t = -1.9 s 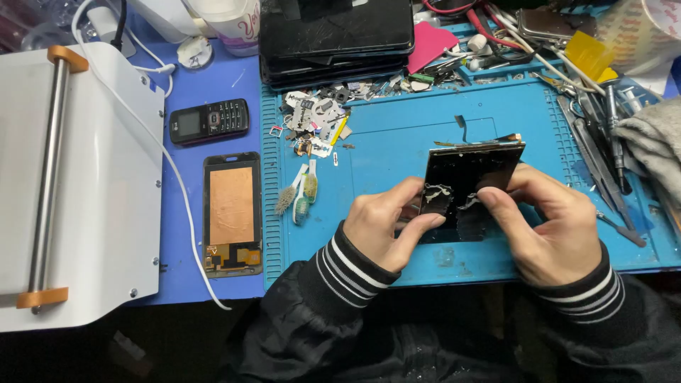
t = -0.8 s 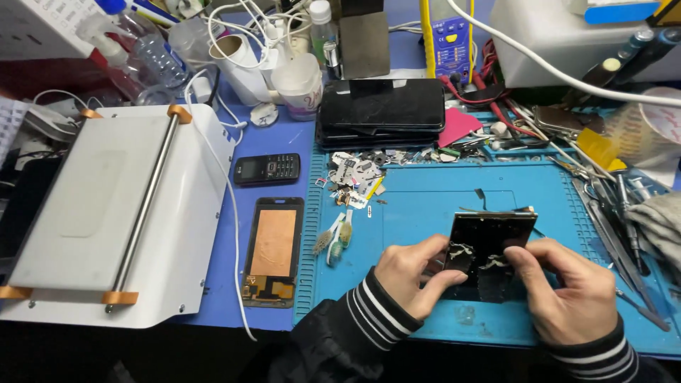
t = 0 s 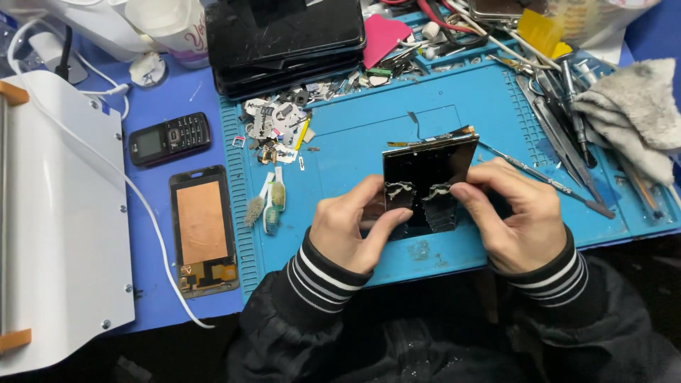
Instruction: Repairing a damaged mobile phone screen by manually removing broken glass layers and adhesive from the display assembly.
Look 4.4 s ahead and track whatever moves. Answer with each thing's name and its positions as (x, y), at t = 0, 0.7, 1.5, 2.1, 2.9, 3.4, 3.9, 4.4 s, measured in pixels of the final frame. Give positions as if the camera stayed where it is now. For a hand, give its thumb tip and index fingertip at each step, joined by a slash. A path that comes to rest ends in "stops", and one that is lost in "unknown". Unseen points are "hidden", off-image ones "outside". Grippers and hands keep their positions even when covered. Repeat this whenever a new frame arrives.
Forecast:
right hand: (457, 193)/(458, 188) (459, 202)/(455, 186) (456, 187)/(456, 190) (457, 191)/(455, 186) (463, 213)/(457, 190) (463, 205)/(459, 185) stops

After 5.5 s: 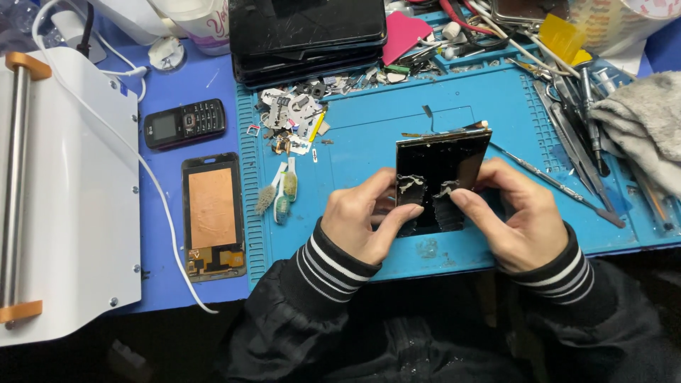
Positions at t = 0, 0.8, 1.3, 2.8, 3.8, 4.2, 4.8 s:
left hand: (416, 209)/(413, 183) (418, 210)/(409, 191) (418, 211)/(412, 191) (416, 211)/(411, 185) (415, 216)/(410, 197) (420, 214)/(414, 192) (419, 213)/(413, 191)
right hand: (458, 201)/(456, 186) (475, 182)/(454, 164) (461, 202)/(453, 180) (450, 193)/(449, 174) (472, 203)/(456, 162) (452, 206)/(444, 177) (458, 201)/(447, 175)

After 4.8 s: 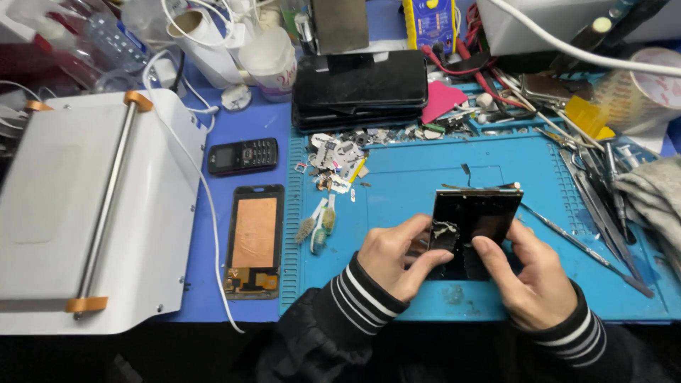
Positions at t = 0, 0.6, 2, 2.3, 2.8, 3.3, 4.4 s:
right hand: (479, 249)/(470, 224) (477, 246)/(467, 227) (484, 252)/(482, 247) (480, 237)/(476, 234) (485, 255)/(475, 230) (486, 256)/(476, 238) (488, 263)/(477, 244)

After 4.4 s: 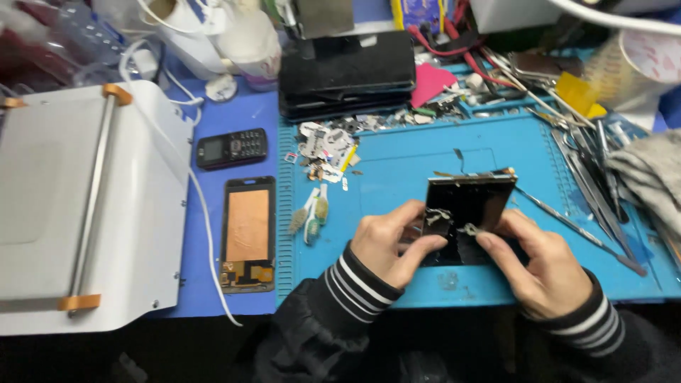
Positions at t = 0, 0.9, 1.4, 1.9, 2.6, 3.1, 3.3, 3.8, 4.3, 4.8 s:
right hand: (484, 246)/(473, 227) (489, 250)/(481, 233) (485, 247)/(478, 221) (485, 235)/(484, 225) (492, 240)/(485, 225) (494, 238)/(491, 228) (484, 227)/(489, 220) (496, 245)/(491, 232) (496, 245)/(494, 220) (492, 241)/(491, 216)

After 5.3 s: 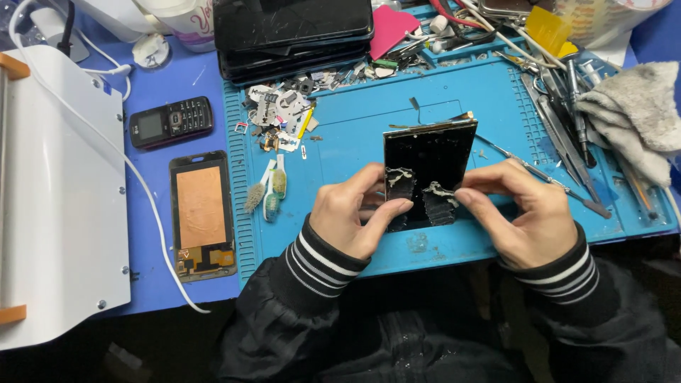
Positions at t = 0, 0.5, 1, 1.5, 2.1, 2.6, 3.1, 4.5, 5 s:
right hand: (461, 201)/(461, 184) (455, 195)/(458, 188) (460, 195)/(460, 194) (464, 221)/(460, 198) (466, 224)/(461, 194) (457, 217)/(458, 195) (454, 206)/(452, 190) (429, 202)/(425, 184) (439, 191)/(431, 180)

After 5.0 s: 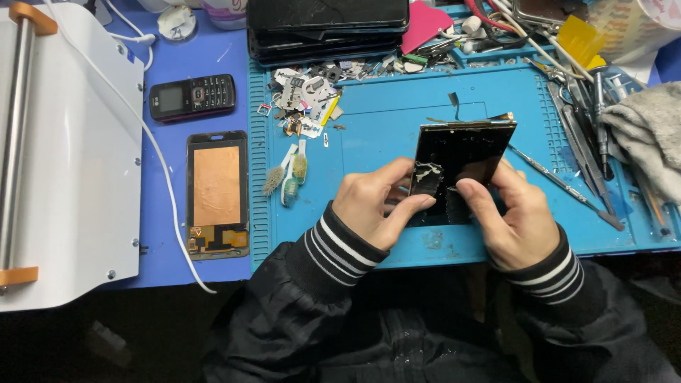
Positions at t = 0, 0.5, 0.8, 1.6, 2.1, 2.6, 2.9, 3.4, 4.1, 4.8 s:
right hand: (465, 189)/(457, 177) (463, 185)/(456, 171) (462, 204)/(454, 174) (482, 204)/(466, 165) (468, 200)/(460, 177) (457, 199)/(452, 169) (474, 204)/(463, 164) (468, 207)/(462, 186) (480, 206)/(471, 176) (473, 205)/(467, 170)

